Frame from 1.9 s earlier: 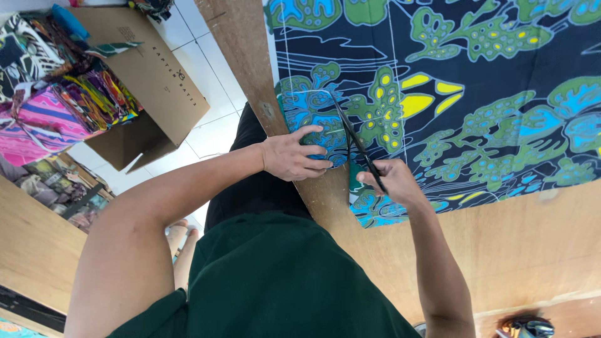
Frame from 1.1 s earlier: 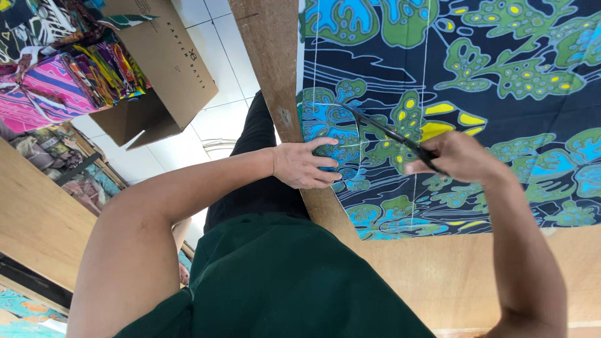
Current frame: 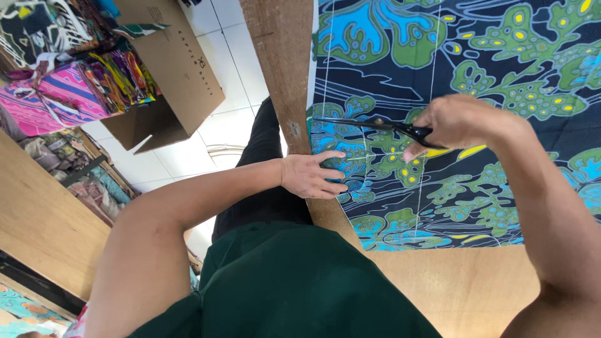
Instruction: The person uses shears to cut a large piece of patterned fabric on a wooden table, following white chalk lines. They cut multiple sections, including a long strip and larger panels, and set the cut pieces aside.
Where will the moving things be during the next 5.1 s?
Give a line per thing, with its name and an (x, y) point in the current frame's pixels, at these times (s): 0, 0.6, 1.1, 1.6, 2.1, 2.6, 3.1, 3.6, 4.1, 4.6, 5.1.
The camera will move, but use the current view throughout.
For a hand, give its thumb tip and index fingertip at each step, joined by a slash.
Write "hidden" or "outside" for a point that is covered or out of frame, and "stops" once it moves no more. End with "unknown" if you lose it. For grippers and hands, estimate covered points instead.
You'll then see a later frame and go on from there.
black tailor's shears: (387, 126) (357, 203) (329, 188) (308, 159) (302, 155) (309, 156) stops
small rounded blue-green fabric piece: (339, 157) (298, 151) hidden hidden hidden hidden hidden hidden hidden hidden hidden
narrow white-edged fabric strip: hidden (294, 93) (294, 93) (294, 93) (288, 78) (298, 85) (299, 78) (295, 81) stops
left hand: (318, 194)/(330, 193) (274, 171)/(279, 171) (276, 126)/(271, 122) (270, 90)/(275, 87) (286, 92)/(285, 103) (300, 95)/(290, 104) (298, 88)/(288, 100) (298, 93)/(289, 103) stops
right hand: (404, 160)/(435, 149) (347, 224)/(358, 230) (314, 209)/(318, 215) (296, 176)/(298, 184) (288, 174)/(291, 183) (295, 178)/(297, 186) (294, 176)/(297, 185) (295, 179)/(299, 185) stops

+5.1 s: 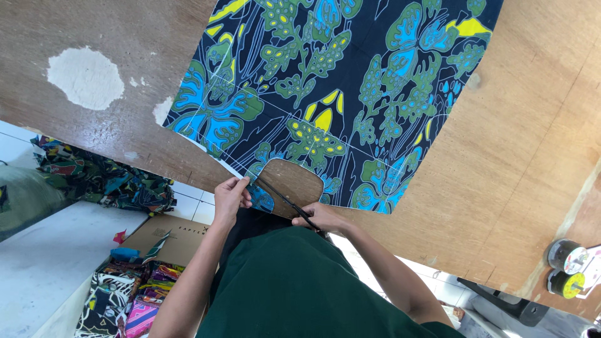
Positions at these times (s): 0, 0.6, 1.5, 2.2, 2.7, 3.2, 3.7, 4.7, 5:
black tailor's shears: (286, 201) (288, 202) (292, 207) (290, 204) (295, 207) (277, 206) (272, 204) (235, 179) (219, 167)
narrow white-edged fabric strip: (238, 173) (237, 175) (239, 179) (238, 178) (238, 179) (233, 184) (231, 183) (230, 185) (226, 182)
left hand: (246, 178)/(248, 188) (245, 179)/(247, 189) (247, 183)/(249, 193) (246, 182)/(249, 192) (246, 183)/(249, 192) (242, 188)/(245, 198) stops
right hand: (294, 223)/(303, 227) (296, 224)/(306, 229) (296, 226)/(309, 231) (299, 226)/(310, 230) (298, 224)/(310, 230) (286, 224)/(299, 230) (279, 220)/(294, 226) (241, 195)/(258, 203) (228, 186)/(247, 195)

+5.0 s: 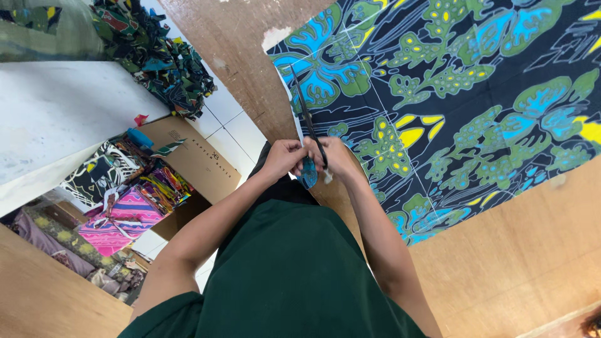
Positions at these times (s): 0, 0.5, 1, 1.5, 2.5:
black tailor's shears: (307, 116) (301, 97) (340, 159) (351, 179) (310, 160)
large navy floral fabric panel: (460, 105) (460, 105) (460, 105) (447, 80) (442, 104)
narrow white-edged fabric strip: (300, 133) (301, 137) (201, 132) hidden hidden
left hand: (308, 148)/(306, 159) (308, 149)/(305, 159) (156, 126)/(147, 125) (318, 129)/(330, 116) (293, 97)/(296, 89)
right hand: (305, 140)/(314, 158) (296, 116)/(307, 136) (331, 185)/(338, 197) (336, 189)/(334, 198) (287, 169)/(282, 187)

